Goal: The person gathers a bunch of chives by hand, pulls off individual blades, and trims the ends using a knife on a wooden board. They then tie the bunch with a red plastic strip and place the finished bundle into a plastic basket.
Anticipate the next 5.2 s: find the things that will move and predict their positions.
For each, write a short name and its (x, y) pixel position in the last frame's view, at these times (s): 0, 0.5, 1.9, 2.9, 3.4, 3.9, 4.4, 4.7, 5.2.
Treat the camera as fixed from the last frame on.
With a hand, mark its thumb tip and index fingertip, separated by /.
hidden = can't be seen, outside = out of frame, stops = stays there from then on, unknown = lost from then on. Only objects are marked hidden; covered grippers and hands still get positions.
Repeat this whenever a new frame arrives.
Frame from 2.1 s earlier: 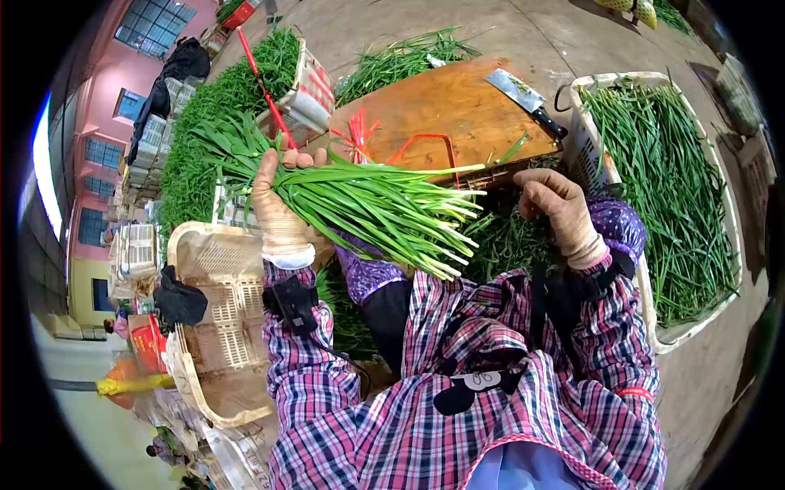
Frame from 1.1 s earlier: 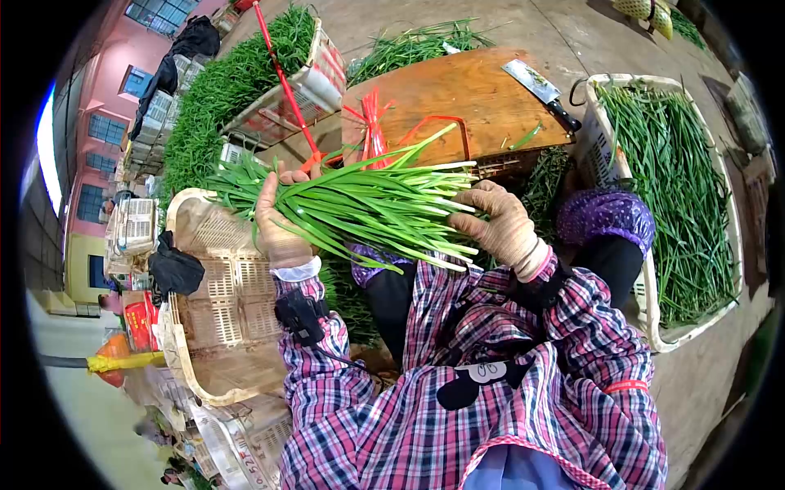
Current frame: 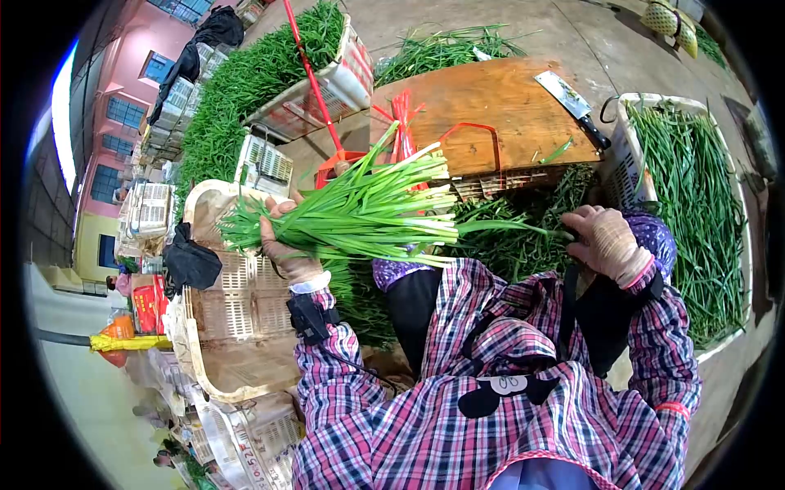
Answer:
bunch of green chives: (343, 217) (360, 218) (385, 221) (384, 222) (333, 226) (345, 220) (349, 220) (358, 216) (390, 155)
left hand: (263, 215)/(271, 193) (276, 203)/(285, 183) (282, 194)/(289, 172) (277, 191)/(288, 163) (242, 211)/(251, 184) (257, 217)/(266, 197) (265, 209)/(279, 192) (273, 204)/(289, 191) (290, 122)/(307, 113)
right hand: (568, 247)/(564, 220) (462, 276)/(448, 257) (509, 236)/(508, 229) (478, 236)/(471, 219) (546, 220)/(547, 220) (483, 252)/(471, 236) (496, 255)/(496, 260) (511, 250)/(506, 230) (490, 203)/(472, 188)

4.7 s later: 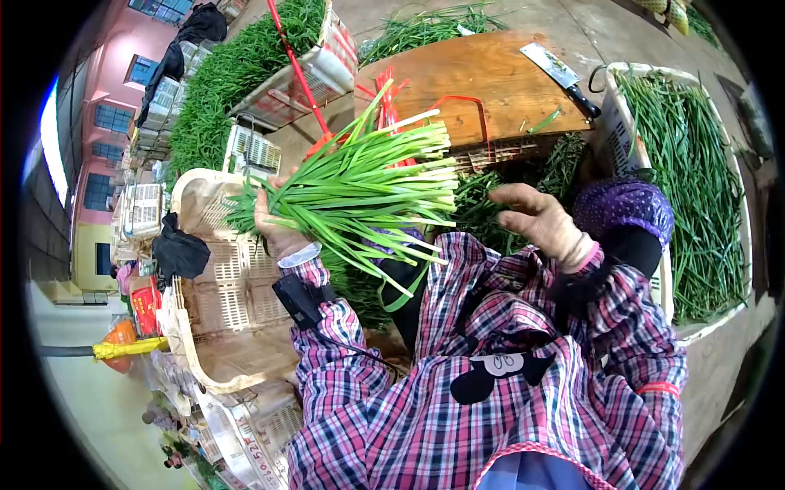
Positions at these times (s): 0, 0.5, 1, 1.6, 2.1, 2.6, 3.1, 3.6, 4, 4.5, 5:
bunch of green chives: (343, 194) (370, 126) (354, 63) (355, 87) (358, 131) (355, 146) (345, 158) (340, 151) (333, 154) (349, 147) (336, 162)
left hand: (257, 186)/(272, 173) (268, 101)/(284, 92) (296, 228)/(303, 182) (255, 68)/(278, 60) (260, 123)/(277, 114) (259, 135)/(273, 126) (254, 162)/(271, 145) (240, 168)/(254, 156) (242, 175)/(255, 156) (259, 176)/(272, 164) (244, 168)/(257, 154)
right hand: (501, 218)/(495, 198) (474, 167)/(456, 155) (499, 218)/(492, 214) (522, 199)/(521, 164) (492, 171)/(483, 162) (459, 187)/(459, 184) (493, 177)/(500, 172) (430, 216)/(426, 200) (481, 210)/(472, 189) (423, 182)/(415, 198) (518, 248)/(521, 238)

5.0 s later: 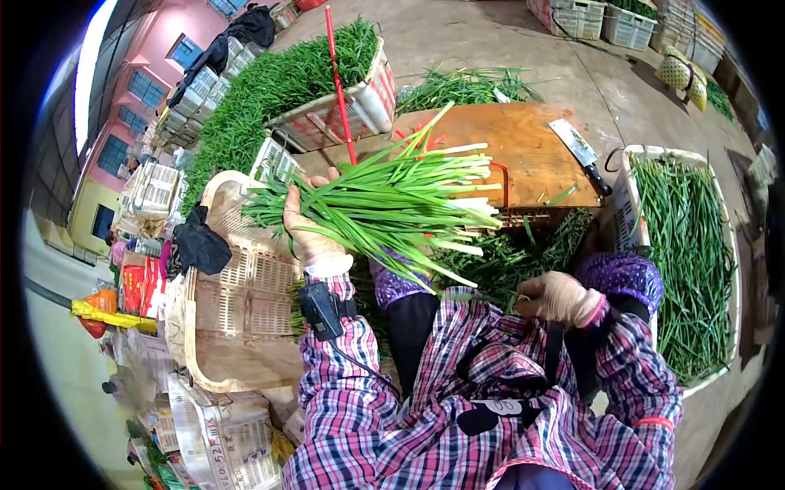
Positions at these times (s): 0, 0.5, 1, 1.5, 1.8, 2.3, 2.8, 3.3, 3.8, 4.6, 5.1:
bunch of green chives: (378, 202) (388, 209) (383, 218) (390, 230) (391, 228) (397, 234) (396, 235) (384, 241) (381, 248) (382, 259) (374, 260)
left hand: (293, 185)/(307, 176) (316, 172)/(328, 167) (312, 187)/(328, 183) (314, 194)/(319, 178) (310, 195)/(315, 176) (311, 189)/(325, 157) (323, 183)/(333, 165) (295, 193)/(302, 184) (286, 201)/(293, 188) (277, 232)/(286, 210) (271, 207)/(275, 205)
right hand: (523, 305)/(526, 297) (474, 256)/(484, 233) (455, 312)/(468, 296) (511, 309)/(514, 302) (514, 295)/(501, 288) (488, 259)/(502, 251) (483, 273)/(489, 268) (545, 311)/(543, 301) (512, 265)/(509, 253) (495, 260)/(466, 252) (492, 279)/(483, 251)

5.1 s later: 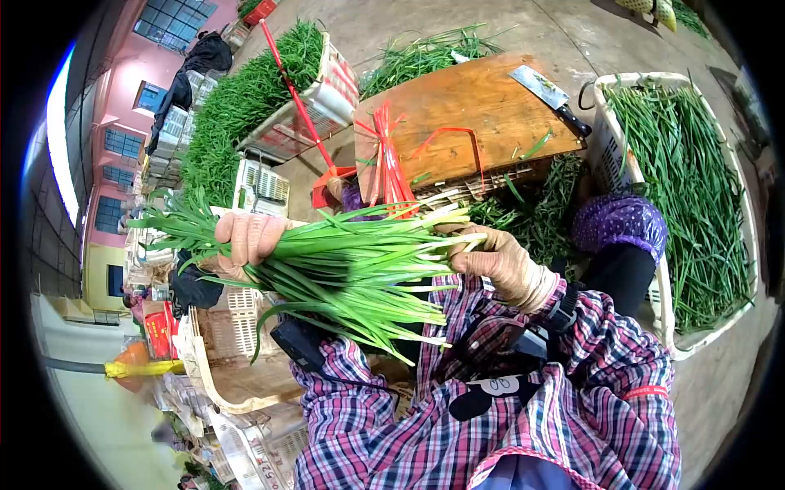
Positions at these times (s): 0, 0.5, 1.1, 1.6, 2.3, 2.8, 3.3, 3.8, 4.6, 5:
bunch of green chives: (326, 267) (313, 272) (310, 273) (317, 285) (286, 252) (422, 165) (515, 176) (549, 175) (512, 149) (510, 162)
left hand: (220, 244)/(221, 242) (206, 271)/(205, 259) (220, 250)/(233, 246) (207, 278)/(211, 271) (232, 221)/(238, 204) (416, 75)/(437, 78) (529, 71)/(533, 83) (476, 189)/(493, 173) (484, 165)/(499, 177) (503, 178)/(517, 200)
right hand: (456, 259)/(444, 230) (533, 229)/(513, 204) (449, 227)/(449, 215) (500, 211)/(491, 195) (498, 200)/(491, 181) (477, 196)/(442, 133) (542, 150)/(500, 141) (584, 155)/(533, 142) (521, 132)/(499, 146) (513, 152)/(498, 159)

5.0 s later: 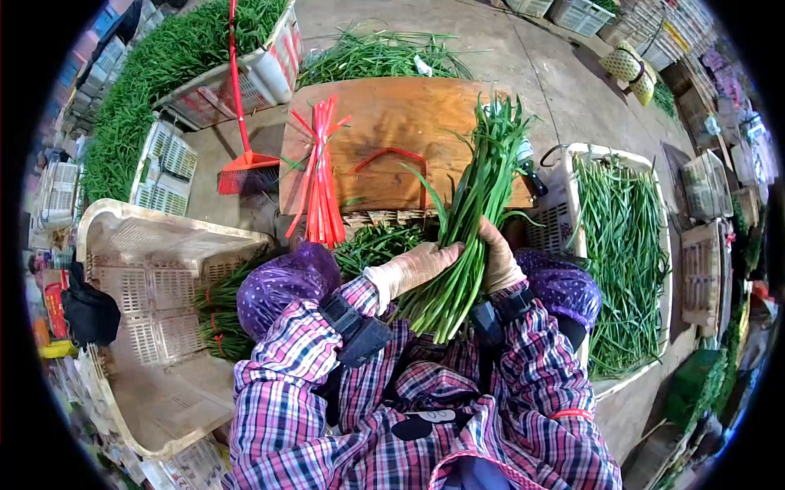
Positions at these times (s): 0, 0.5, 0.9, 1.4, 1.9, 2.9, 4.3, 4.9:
bunch of green chives: (472, 220) (486, 213) (455, 173) (454, 198) (456, 199) (418, 190) (403, 191) (403, 191)
left hand: (464, 239)/(465, 257) (414, 217)/(434, 216) (448, 225)/(459, 233) (453, 242)/(457, 243) (455, 244)/(458, 247) (417, 241)/(431, 244) (416, 248)/(431, 247) (401, 278)/(407, 266)
right hand: (483, 215)/(458, 211) (496, 193)/(472, 195) (467, 166)/(448, 172) (453, 245)/(475, 227) (461, 260)/(469, 248) (440, 257)/(447, 244) (410, 277)/(436, 245) (443, 294)/(444, 268)

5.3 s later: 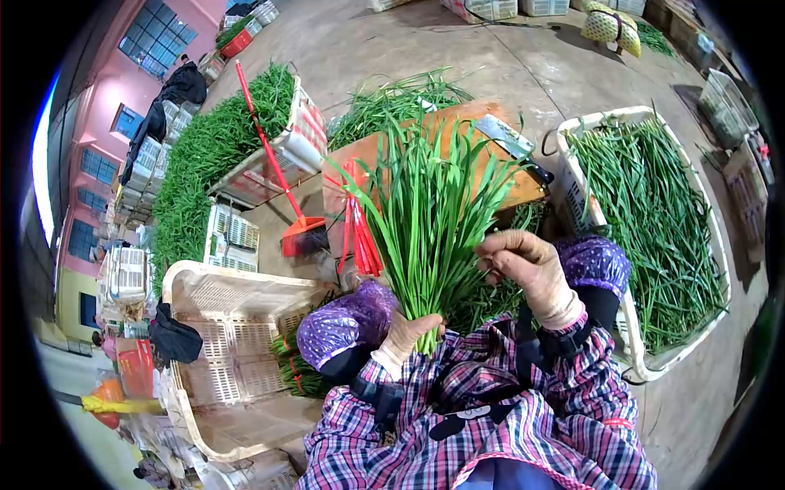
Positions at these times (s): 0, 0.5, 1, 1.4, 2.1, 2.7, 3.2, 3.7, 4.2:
bunch of green chives: (426, 233) (440, 241) (437, 243) (440, 244) (439, 241) (438, 224) (460, 234) stops
single chive blade: hidden hidden (455, 288) (456, 297) (470, 298) hidden hidden hidden hidden
left hand: (437, 315)/(437, 301) (449, 328)/(450, 313) (449, 324)/(450, 310) (446, 326)/(448, 312) (445, 323)/(457, 304) (443, 312)/(446, 302) (455, 313)/(459, 303) (454, 320)/(458, 305) (457, 328)/(453, 304)
right hand: (499, 252)/(488, 242) (485, 228)/(481, 228) (452, 278)/(457, 284) (449, 294)/(451, 296) (467, 286)/(463, 292) (651, 309)/(647, 308) (581, 459)/(586, 457) (522, 277)/(519, 277) (494, 235)/(501, 238)

